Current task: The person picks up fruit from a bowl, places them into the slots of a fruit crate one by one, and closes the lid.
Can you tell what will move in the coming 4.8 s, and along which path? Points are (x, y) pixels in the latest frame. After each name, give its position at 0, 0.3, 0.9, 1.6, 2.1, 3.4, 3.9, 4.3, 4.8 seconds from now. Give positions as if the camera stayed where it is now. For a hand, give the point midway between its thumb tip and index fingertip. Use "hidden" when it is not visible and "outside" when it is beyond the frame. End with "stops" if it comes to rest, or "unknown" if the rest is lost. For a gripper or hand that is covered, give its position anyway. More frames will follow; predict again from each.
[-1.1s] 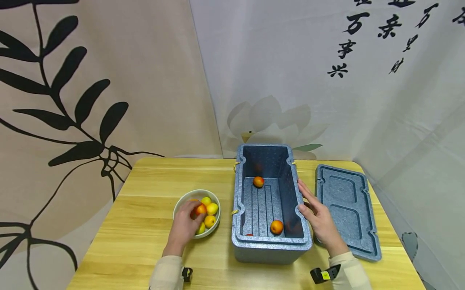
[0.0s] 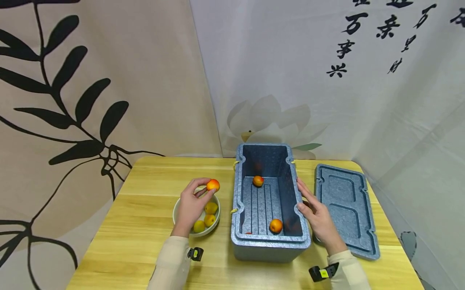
red-orange nectarine: (213, 186) (217, 176) (219, 162) (237, 158) (248, 159) (255, 157) (264, 194) stops
left hand: (209, 186) (213, 177) (215, 163) (232, 158) (242, 159) (250, 157) (245, 155) (239, 159) (217, 171)

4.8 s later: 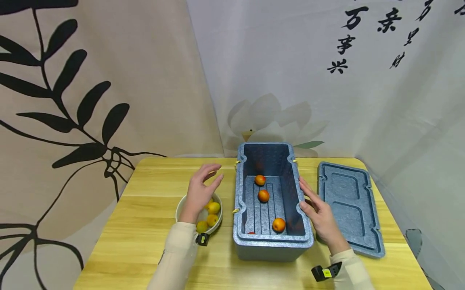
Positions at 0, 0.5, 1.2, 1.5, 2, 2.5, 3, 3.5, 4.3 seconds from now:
yellow lemon: (214, 208) (214, 208) (214, 208) (214, 208) (214, 207) (214, 208) (213, 208) (214, 208) (211, 193)
left hand: (218, 172) (208, 183) (205, 195) (207, 198) (211, 204) (212, 207) (212, 208) (211, 207) (209, 193)

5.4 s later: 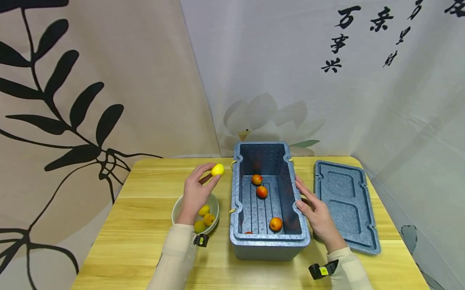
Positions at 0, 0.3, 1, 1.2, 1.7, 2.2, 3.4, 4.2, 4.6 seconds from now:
yellow lemon: (217, 170) (222, 165) (236, 159) (239, 158) (248, 153) (250, 155) (247, 184) stops
left hand: (215, 171) (219, 166) (232, 159) (236, 158) (244, 155) (246, 155) (232, 159) (218, 173) (210, 185)

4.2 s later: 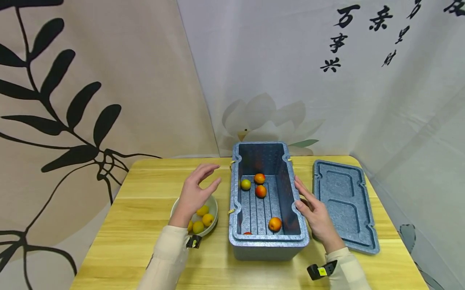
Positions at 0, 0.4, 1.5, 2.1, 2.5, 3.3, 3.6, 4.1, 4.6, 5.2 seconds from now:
golden yellow fruit: (208, 219) (208, 219) (208, 219) (208, 219) (208, 219) (207, 218) (207, 217) (207, 213) (207, 209) (205, 196)
left hand: (216, 173) (209, 186) (204, 211) (205, 217) (205, 219) (205, 217) (206, 217) (205, 215) (204, 211) (202, 198)

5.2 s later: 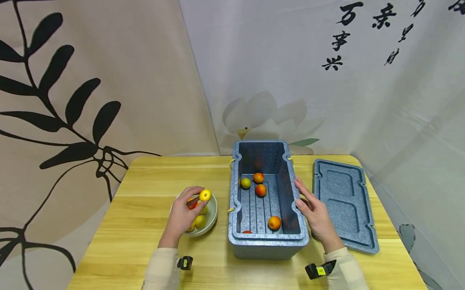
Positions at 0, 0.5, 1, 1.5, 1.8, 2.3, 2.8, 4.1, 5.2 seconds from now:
golden yellow fruit: (205, 195) (208, 186) (218, 172) (233, 167) (237, 165) (241, 161) (248, 157) (275, 213) (275, 213)
left hand: (202, 197) (205, 187) (216, 174) (229, 169) (233, 166) (236, 164) (244, 159) (235, 159) (197, 194)

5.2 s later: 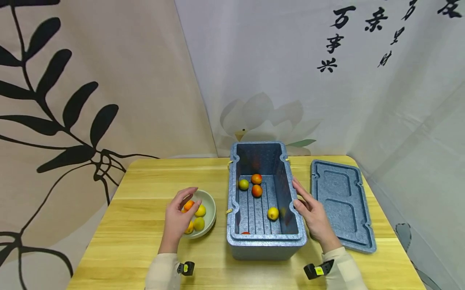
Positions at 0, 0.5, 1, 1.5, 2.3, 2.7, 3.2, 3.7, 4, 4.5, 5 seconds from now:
yellow lemon: (200, 211) (200, 211) (199, 211) (200, 212) (205, 211) (205, 210) (203, 205) (200, 199) (201, 195) (203, 189) (209, 183)
left hand: (195, 195) (198, 207) (197, 212) (197, 213) (202, 212) (202, 211) (200, 207) (196, 201) (196, 197) (199, 191) (204, 185)

